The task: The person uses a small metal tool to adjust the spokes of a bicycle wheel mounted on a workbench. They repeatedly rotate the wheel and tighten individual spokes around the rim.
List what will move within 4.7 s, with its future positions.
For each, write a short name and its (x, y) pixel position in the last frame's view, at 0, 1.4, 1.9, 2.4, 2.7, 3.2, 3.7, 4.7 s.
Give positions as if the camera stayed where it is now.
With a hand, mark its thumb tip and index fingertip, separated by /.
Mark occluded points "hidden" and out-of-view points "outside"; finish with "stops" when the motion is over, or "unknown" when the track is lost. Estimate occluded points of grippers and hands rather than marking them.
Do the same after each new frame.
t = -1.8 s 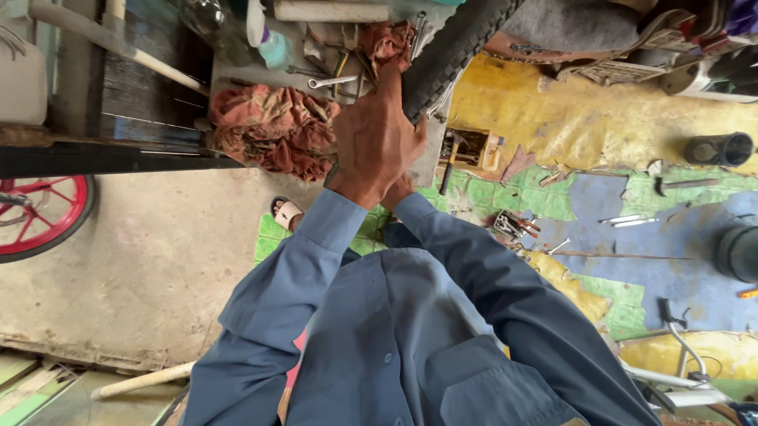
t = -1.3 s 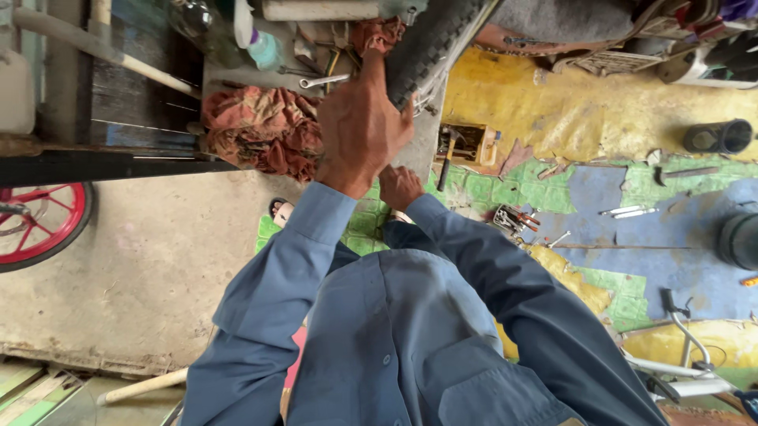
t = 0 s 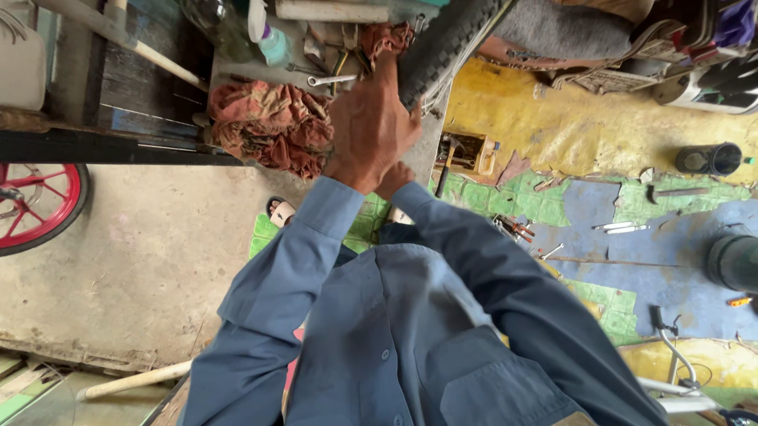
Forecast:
spoked bicycle wheel with black tire: (443, 54) (408, 71) (428, 59) (427, 57) (425, 55) (422, 55) (401, 70) (385, 75)
small metal tool with yellowish handle: hidden (398, 144) (391, 156) (384, 168) (380, 174) (361, 174) (391, 155) (402, 140)
left hand: (421, 102)/(386, 55) (384, 79)/(351, 45) (404, 91)/(374, 61) (402, 95)/(369, 58) (398, 93)/(367, 63) (396, 86)/(364, 48) (372, 73)/(344, 52) (346, 74)/(321, 44)
right hand: (358, 177)/(372, 143) (390, 153)/(388, 143) (392, 145)/(396, 142) (391, 155)/(390, 142) (390, 153)/(390, 149) (387, 149)/(386, 144) (388, 155)/(385, 150) (396, 141)/(396, 136)

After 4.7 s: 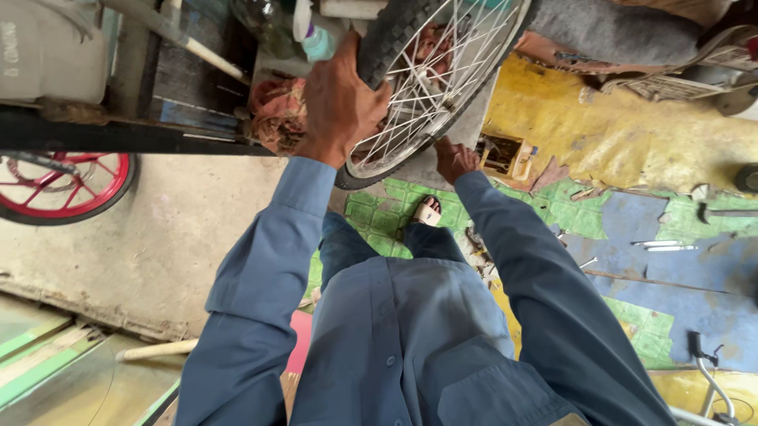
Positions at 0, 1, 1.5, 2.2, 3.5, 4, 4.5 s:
spoked bicycle wheel with black tire: (424, 78) (447, 85) (468, 76) (472, 72) (467, 74) (464, 75) (461, 79)
small metal tool with yellowish handle: (436, 141) (413, 160) (402, 169) (412, 168) (407, 176) stops
left hand: (385, 76)/(362, 44) (417, 91)/(391, 31) (459, 33)/outside (461, 35)/outside (458, 33)/outside (454, 36)/outside (457, 36)/outside
right hand: (430, 141)/(430, 137) (406, 168)/(413, 168) (402, 169)/(403, 167) (407, 169)/(410, 172) stops

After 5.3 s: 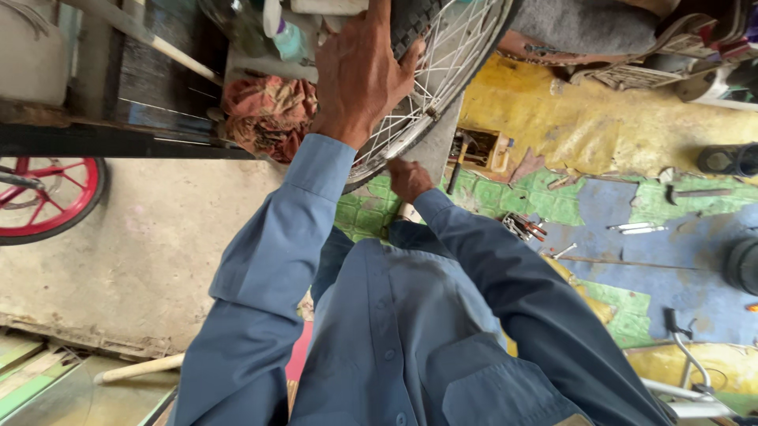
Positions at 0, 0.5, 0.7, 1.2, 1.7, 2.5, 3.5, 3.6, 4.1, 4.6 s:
spoked bicycle wheel with black tire: (438, 69) (459, 52) (469, 44) (478, 39) (483, 37) (476, 39) (437, 68) (431, 68) (432, 67) (446, 64)
left hand: (417, 45)/outside (439, 62)/(405, 20) (448, 71)/(417, 28) (458, 78)/(427, 31) (460, 82)/(432, 32) (458, 70)/(426, 28) (426, 24)/outside (422, 24)/outside (419, 20)/outside (431, 27)/outside
right hand: (389, 159)/(386, 155) (393, 160)/(391, 160) (396, 160)/(393, 158) (387, 161)/(380, 152) (390, 161)/(380, 150) (397, 166)/(396, 167) (387, 165)/(392, 172) (390, 162)/(394, 169) (385, 173)/(390, 181) (386, 177)/(390, 178)

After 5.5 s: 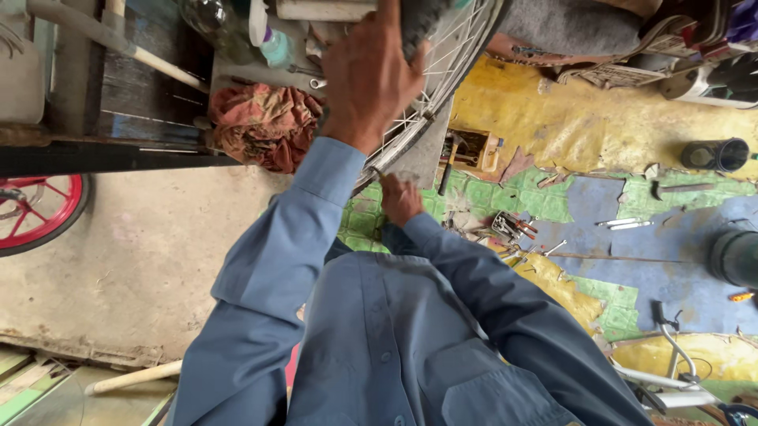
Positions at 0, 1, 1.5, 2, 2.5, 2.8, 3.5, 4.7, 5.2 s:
spoked bicycle wheel with black tire: (441, 69) (469, 53) (473, 50) (472, 52) (476, 52) (475, 52) (464, 49) (437, 70) (436, 70)
left hand: (420, 41)/outside (454, 87)/(430, 44) (455, 92)/(434, 46) (457, 88)/(433, 41) (458, 88)/(436, 46) (457, 89)/(435, 45) (451, 68)/(422, 23) (428, 30)/outside (425, 34)/outside
right hand: (377, 179)/(381, 177) (383, 167)/(373, 157) (381, 163)/(368, 150) (384, 167)/(374, 158) (384, 165)/(377, 161) (384, 166)/(378, 164) (386, 175)/(387, 177) stops

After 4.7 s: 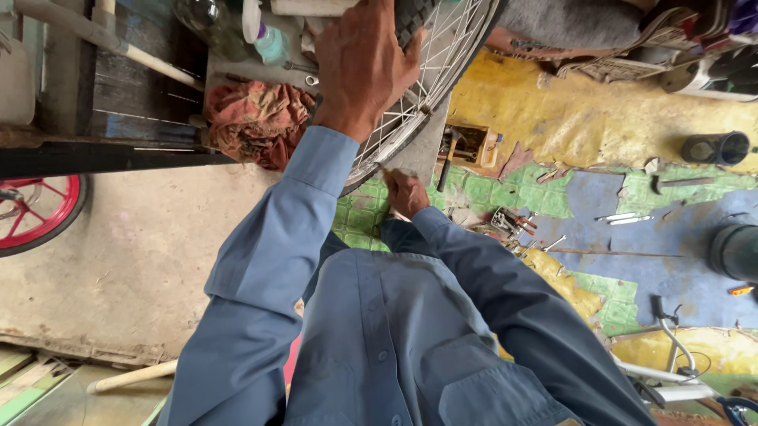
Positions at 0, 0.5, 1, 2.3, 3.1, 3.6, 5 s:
spoked bicycle wheel with black tire: (434, 66) (433, 66) (433, 65) (428, 68) (445, 59) (450, 52) (455, 51)
left hand: (424, 25)/outside (421, 29)/outside (421, 29)/outside (413, 33)/outside (429, 45)/outside (434, 50)/(402, 9) (442, 52)/outside
right hand: (384, 172)/(388, 176) (381, 170)/(385, 176) (384, 168)/(389, 174) (389, 156)/(390, 161) (385, 165)/(388, 169) (380, 163)/(381, 165) (379, 178)/(385, 182)

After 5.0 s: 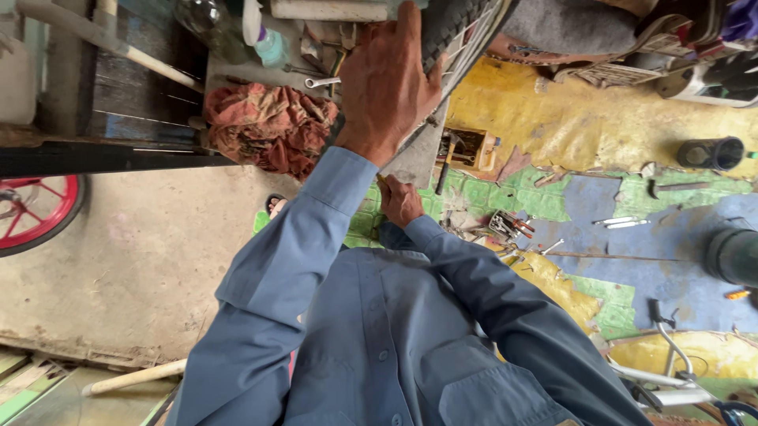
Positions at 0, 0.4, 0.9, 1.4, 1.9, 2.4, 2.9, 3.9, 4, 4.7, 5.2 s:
left hand: (439, 55)/(408, 3) (443, 63)/(412, 17) (441, 60)/(410, 4) (436, 55)/outside (435, 54)/outside (435, 53)/outside (436, 56)/outside (450, 75)/(421, 30) (445, 72)/(416, 26) (445, 70)/(412, 27) (450, 93)/(422, 60)
right hand: (377, 180)/(384, 185) (376, 182)/(382, 176) (387, 178)/(389, 181) (380, 178)/(386, 184) (379, 178)/(384, 185) (378, 182)/(382, 185) (376, 181)/(380, 184) (382, 174)/(384, 179) (382, 173)/(383, 175) (378, 170)/(375, 169) (388, 191)/(383, 185)

